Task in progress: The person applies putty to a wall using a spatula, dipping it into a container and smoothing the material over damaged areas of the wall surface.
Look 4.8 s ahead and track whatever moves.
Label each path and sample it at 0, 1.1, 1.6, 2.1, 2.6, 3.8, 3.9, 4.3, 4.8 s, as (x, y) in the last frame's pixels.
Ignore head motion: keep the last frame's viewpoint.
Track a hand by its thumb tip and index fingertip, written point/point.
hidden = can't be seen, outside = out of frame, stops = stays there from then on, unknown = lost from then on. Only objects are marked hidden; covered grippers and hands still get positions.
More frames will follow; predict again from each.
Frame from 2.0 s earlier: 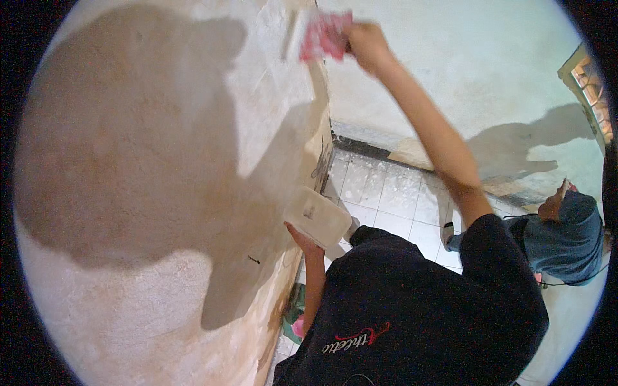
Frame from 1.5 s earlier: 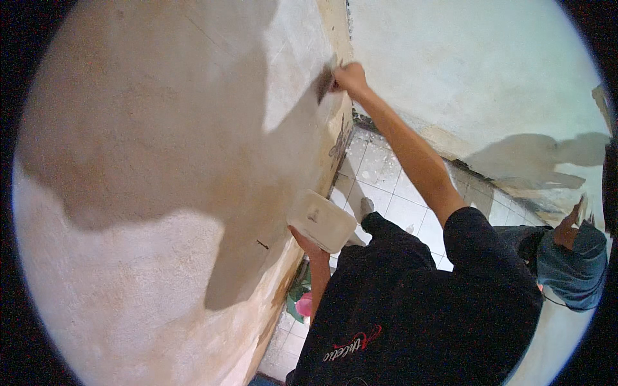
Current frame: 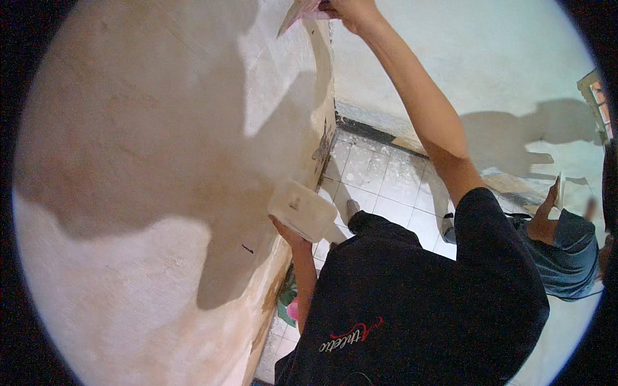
red plastic putty spatula: (301, 11) (304, 45) (296, 57) (313, 77) (324, 91) outside outside (371, 134) (382, 161)
white plastic putty container: (302, 210) (300, 226) (295, 224) (313, 213) (310, 228) (327, 195) (331, 196) (341, 189) (363, 166)
left hand: (272, 215)/(281, 199) (267, 231)/(278, 213) (265, 232)/(273, 214) (281, 217)/(295, 200) (281, 232)/(289, 217) (297, 195)/(311, 178) (299, 195)/(315, 179) (304, 184)/(325, 166) (321, 167)/(346, 147)
right hand: outside/(324, 4) (326, 46)/(322, 55) (298, 36)/(307, 50) unknown

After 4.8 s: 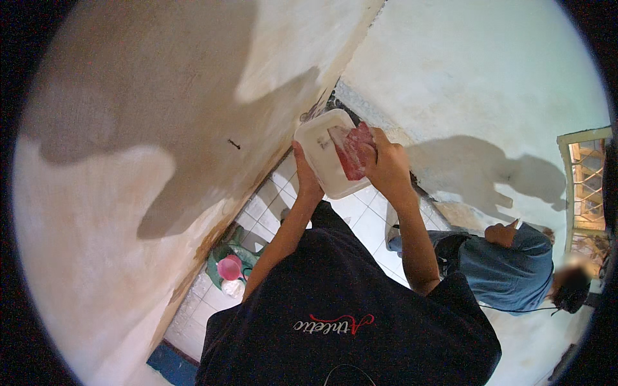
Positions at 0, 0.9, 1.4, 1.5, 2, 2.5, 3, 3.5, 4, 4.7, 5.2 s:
red plastic putty spatula: (352, 150) (336, 143) (349, 107) (355, 91) outside outside outside hidden hidden outside outside
white plastic putty container: (331, 153) (318, 147) (323, 114) (324, 106) (317, 114) (325, 121) (306, 140) (311, 149) (295, 156) (296, 164) (294, 162)
left hand: (293, 144)/(320, 133) (286, 135)/(304, 132) (287, 100)/(307, 98) (287, 92)/(309, 89) (284, 100)/(304, 95) (289, 106)/(310, 103) (272, 125)/(294, 118) (274, 137)/(296, 128) (263, 142)/(285, 131) (261, 154)/(281, 140) (256, 153)/(282, 139)
right hand: (367, 147)/(367, 133) (346, 129)/(344, 127) (364, 108)/(355, 102) (370, 95)/(361, 89) outside unknown

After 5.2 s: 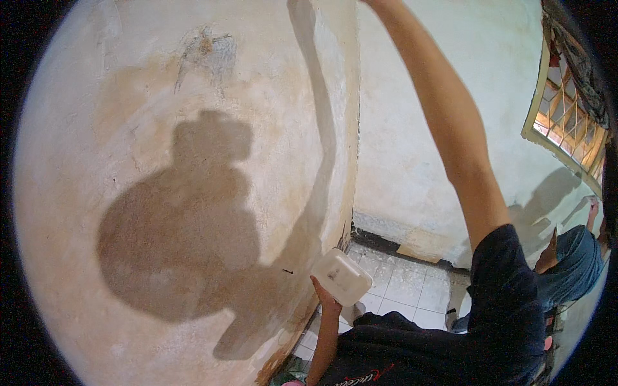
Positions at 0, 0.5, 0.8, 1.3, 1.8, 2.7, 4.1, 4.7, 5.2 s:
red plastic putty spatula: (333, 85) (333, 92) (338, 119) (255, 24) (302, 32) (324, 101) (311, 196) (334, 151) (359, 93)
white plastic putty container: (341, 277) (347, 281) (340, 287) (338, 285) (344, 287) (337, 292) hidden (351, 264) (351, 250)
left hand: (311, 276)/(327, 263) (319, 277)/(332, 266) (311, 286)/(324, 275) (308, 286)/(322, 274) (322, 285)/(330, 273) (321, 286)/(324, 279) unknown
right hand: outside (342, 88)/(339, 93) (347, 102)/(350, 109) (253, 28)/(267, 26) (311, 50)/(304, 36) (327, 87)/(329, 95) (318, 206)/(314, 192) (338, 137)/(342, 146) (368, 86)/(368, 96)

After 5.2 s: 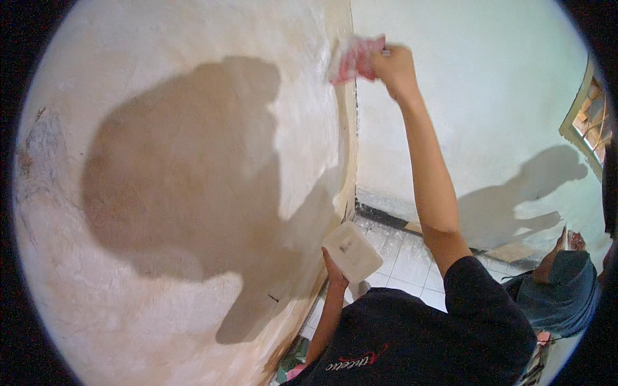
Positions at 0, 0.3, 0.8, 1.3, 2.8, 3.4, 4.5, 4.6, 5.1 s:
red plastic putty spatula: (356, 59) (339, 74) outside outside outside outside (316, 349) stops
white plastic putty container: (351, 252) (354, 246) (358, 251) (360, 270) (325, 283) (334, 285) (331, 330) (327, 328) (323, 330)
left hand: (323, 248)/(340, 236) (325, 242)/(342, 231) (328, 247)/(348, 236) (330, 265)/(348, 255) (298, 284)/(310, 271) (303, 286)/(320, 271) (298, 341)/(312, 316) (297, 339)/(312, 315) (295, 340)/(307, 318)
right hand: (370, 48)/(369, 63) (344, 58)/(348, 67) outside outside outside outside (322, 343)/(312, 339) (323, 342)/(315, 337) (320, 347)/(321, 342)

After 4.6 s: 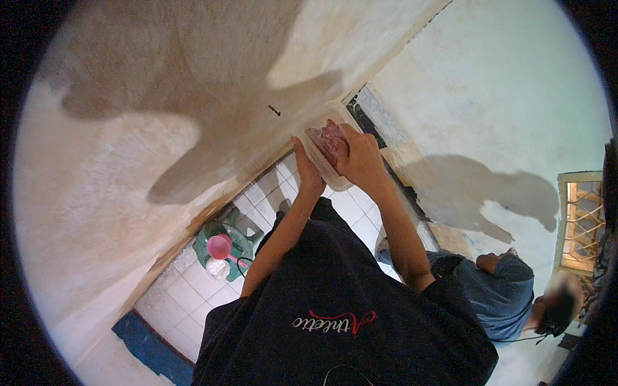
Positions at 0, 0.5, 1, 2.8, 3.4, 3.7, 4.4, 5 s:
red plastic putty spatula: (328, 144) (325, 147) (326, 146) (328, 117) (326, 117) (338, 116) (329, 120) (333, 112)
white plastic putty container: (327, 146) (323, 146) (322, 150) (335, 156) (326, 149) (327, 140) (338, 122) (334, 122)
left hand: (292, 140)/(317, 126) (289, 139)/(310, 127) (286, 145)/(308, 131) (297, 131)/(304, 128) (289, 123)/(295, 120) (295, 126)/(298, 119) (308, 137)/(306, 116) (306, 139)/(301, 116)
right hand: (341, 140)/(336, 130) (335, 144)/(337, 140) (333, 149)/(333, 140) (334, 124)/(336, 109) (339, 125)/(329, 106) (346, 122)/(343, 109) (342, 127)/(336, 102) (347, 113)/(345, 100)

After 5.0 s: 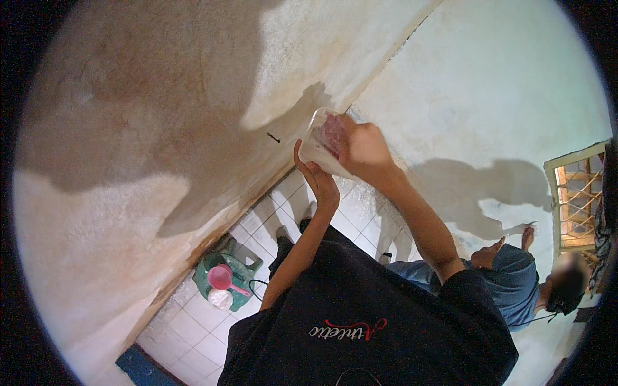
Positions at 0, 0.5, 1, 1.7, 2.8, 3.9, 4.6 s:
red plastic putty spatula: (330, 134) (316, 148) (331, 130) (321, 150) (362, 143) (363, 157) (356, 133)
left hand: (307, 162)/(298, 141) (299, 163)/(292, 143) (296, 165)/(291, 149) (294, 169)/(291, 155) (304, 170)/(287, 154) (320, 166)/(296, 147) (312, 167)/(297, 152)
right hand: (344, 135)/(340, 123) (323, 153)/(317, 132) (340, 149)/(337, 132) (336, 166)/(329, 152) (371, 153)/(370, 144) (374, 167)/(371, 158) (372, 152)/(368, 142)

